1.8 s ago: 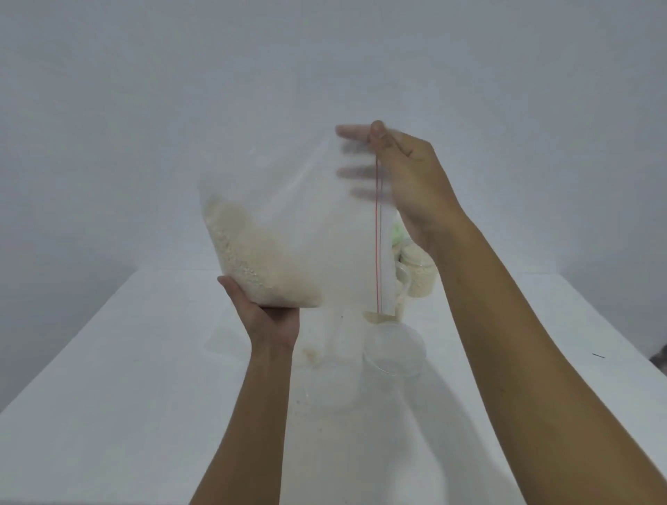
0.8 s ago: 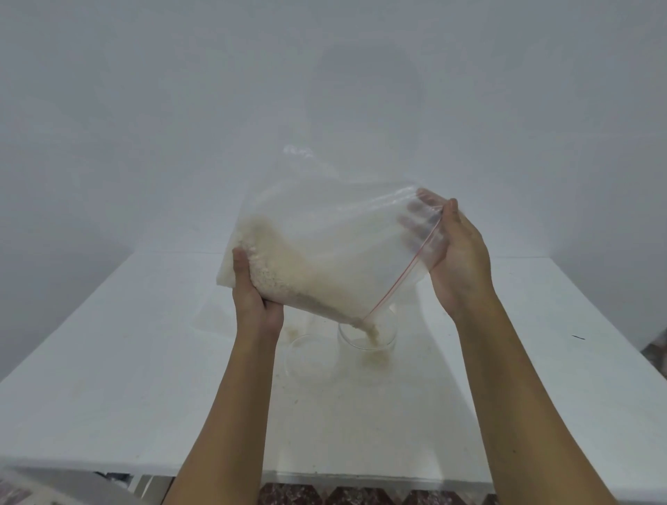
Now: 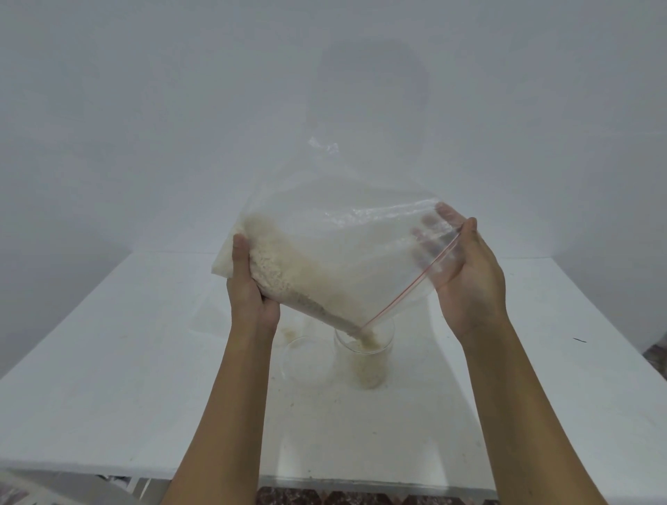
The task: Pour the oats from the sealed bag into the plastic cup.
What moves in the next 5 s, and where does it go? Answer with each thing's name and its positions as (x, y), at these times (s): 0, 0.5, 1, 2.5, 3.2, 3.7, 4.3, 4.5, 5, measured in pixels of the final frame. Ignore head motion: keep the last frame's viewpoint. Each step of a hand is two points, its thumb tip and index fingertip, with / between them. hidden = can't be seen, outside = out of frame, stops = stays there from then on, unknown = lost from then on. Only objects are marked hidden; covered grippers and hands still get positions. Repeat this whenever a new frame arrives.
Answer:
clear zip bag with red seal: (331, 245) (335, 247) (338, 248) (349, 249) (352, 252) (358, 250) (356, 249) (359, 246) (368, 240)
left hand: (249, 233)/(261, 229) (244, 231)/(258, 228) (246, 226)/(261, 223) (238, 211)/(259, 211) (242, 251)/(260, 234) (242, 235)/(266, 220) (244, 237)/(259, 222) (244, 231)/(261, 215) (249, 220)/(265, 206)
right hand: (469, 220)/(436, 209) (474, 227)/(441, 215) (475, 233)/(443, 219) (474, 241)/(448, 226) (471, 248)/(445, 235) (478, 252)/(450, 237) (480, 251)/(453, 236) (486, 253)/(459, 238) (506, 257)/(478, 240)

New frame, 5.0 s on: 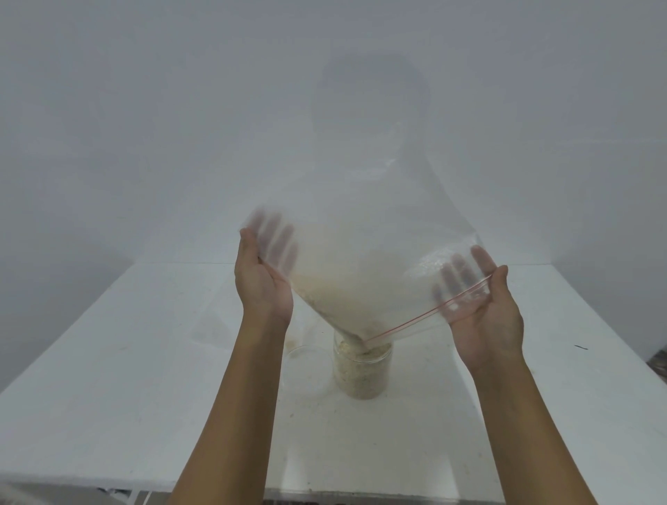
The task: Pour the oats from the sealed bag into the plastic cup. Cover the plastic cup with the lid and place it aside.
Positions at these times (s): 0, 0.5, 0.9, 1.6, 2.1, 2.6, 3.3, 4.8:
clear zip bag with red seal: (365, 250) (369, 249) (361, 239) (368, 234) (369, 222) (369, 214) (364, 201) (188, 243)
left hand: (248, 231)/(263, 217) (249, 232)/(264, 218) (236, 223)/(252, 207) (245, 223)/(261, 207) (238, 216)/(255, 200) (233, 208)/(250, 193) (226, 199)/(246, 183) (163, 224)/(163, 232)
right hand: (501, 266)/(474, 249) (507, 262)/(478, 245) (494, 256)/(465, 239) (502, 254)/(473, 238) (504, 243)/(474, 226) (506, 235)/(476, 219) (507, 223)/(478, 206) (276, 223)/(283, 207)

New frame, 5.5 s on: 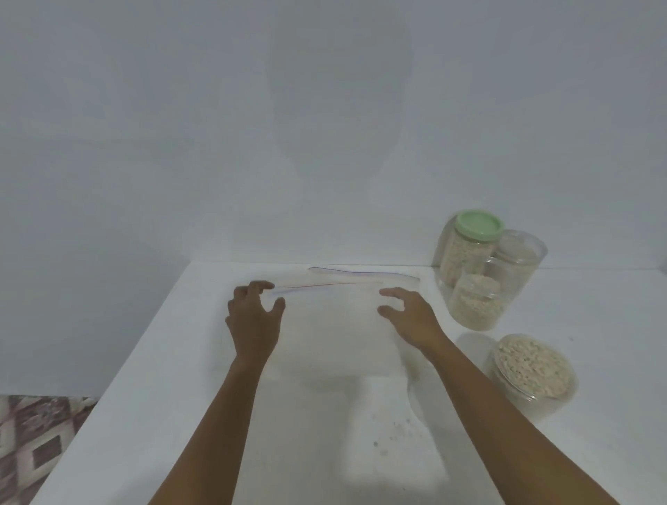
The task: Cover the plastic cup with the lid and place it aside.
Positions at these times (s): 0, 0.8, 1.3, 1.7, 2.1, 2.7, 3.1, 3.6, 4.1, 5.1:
clear zip bag with red seal: (328, 328) (312, 337) stops
clear plastic cup: (527, 380) (532, 384) (544, 377) (562, 375) (556, 383) (555, 392) (558, 393) (553, 396) (561, 399) (571, 270)
clear round lid: (438, 398) (438, 398) (439, 392) (442, 393) (437, 373) (574, 380) (570, 376) (573, 378) (585, 385) (580, 252)
left hand: (280, 302)/(272, 291) (473, 434)/(450, 373) (469, 423)/(445, 367) (467, 422)/(446, 367) (465, 386)/(432, 349) (596, 416)/(583, 346) (603, 406)/(569, 341) (623, 413)/(571, 340) (580, 415)/(604, 366) (450, 335)/(428, 305)
right hand: (380, 307)/(379, 292) (522, 417)/(550, 341) (523, 413)/(558, 359) (549, 413)/(572, 353) (544, 423)/(559, 363) (528, 423)/(552, 364) (531, 424)/(547, 362) (527, 427)/(540, 367) (528, 424)/(555, 367) (554, 287)/(590, 273)

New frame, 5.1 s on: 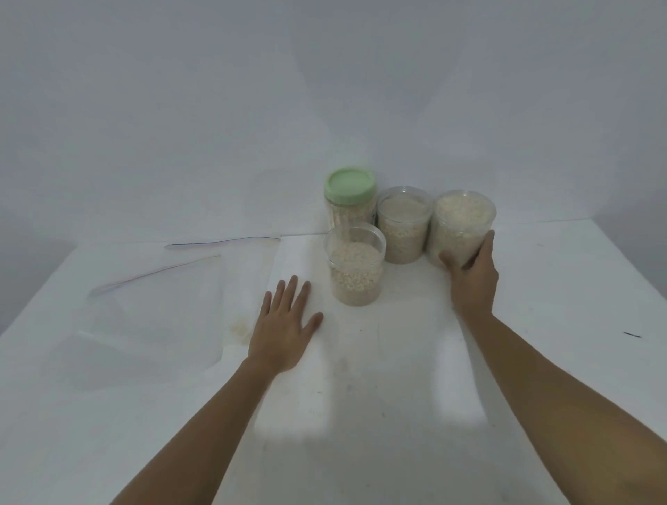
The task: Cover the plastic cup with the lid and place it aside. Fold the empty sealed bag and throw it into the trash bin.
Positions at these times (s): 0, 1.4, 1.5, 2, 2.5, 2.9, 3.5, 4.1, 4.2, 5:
clear zip bag with red seal: (146, 321) (146, 321) (146, 321) (130, 323) (150, 340) (156, 319) (132, 317) (111, 349) (108, 350) (116, 337)
clear zip bag with blue seal: (224, 289) (224, 289) (224, 289) (208, 302) (194, 329) (193, 319) (162, 301) (153, 322) (151, 325) (165, 331)
left hand: (317, 313)/(305, 280) (128, 297)/(112, 283) (121, 298)/(92, 295) (105, 309)/(80, 286) (103, 305)/(98, 278) (117, 312)/(115, 299) (82, 319)/(91, 283) (60, 336)/(56, 335) (58, 311)/(59, 316) (77, 319)/(106, 286)
right hand: (443, 251)/(488, 232) (249, 307)/(266, 282) (246, 300)/(266, 278) (238, 317)/(252, 297) (225, 365)/(218, 355) (200, 321)/(213, 319) (206, 320)/(199, 308) (187, 307)/(177, 332) (183, 334)/(187, 327) (148, 323)/(153, 324)

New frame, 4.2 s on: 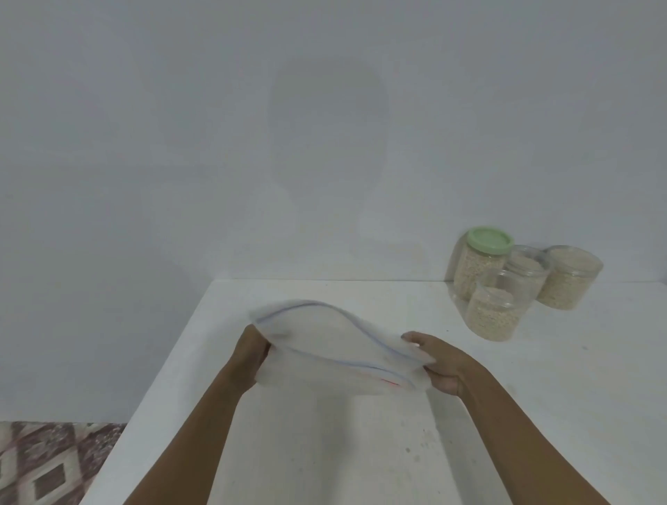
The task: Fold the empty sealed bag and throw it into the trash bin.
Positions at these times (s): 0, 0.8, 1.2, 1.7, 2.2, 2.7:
clear zip bag with red seal: (339, 359) (369, 342) (478, 355) outside outside outside
clear zip bag with blue seal: (339, 346) (371, 349) (492, 364) outside outside outside
left hand: (291, 324)/(292, 328) (326, 328)/(326, 305) (465, 333)/(459, 324) outside outside outside
right hand: (388, 351)/(388, 346) (405, 331)/(398, 334) (521, 363)/(489, 352) outside outside outside

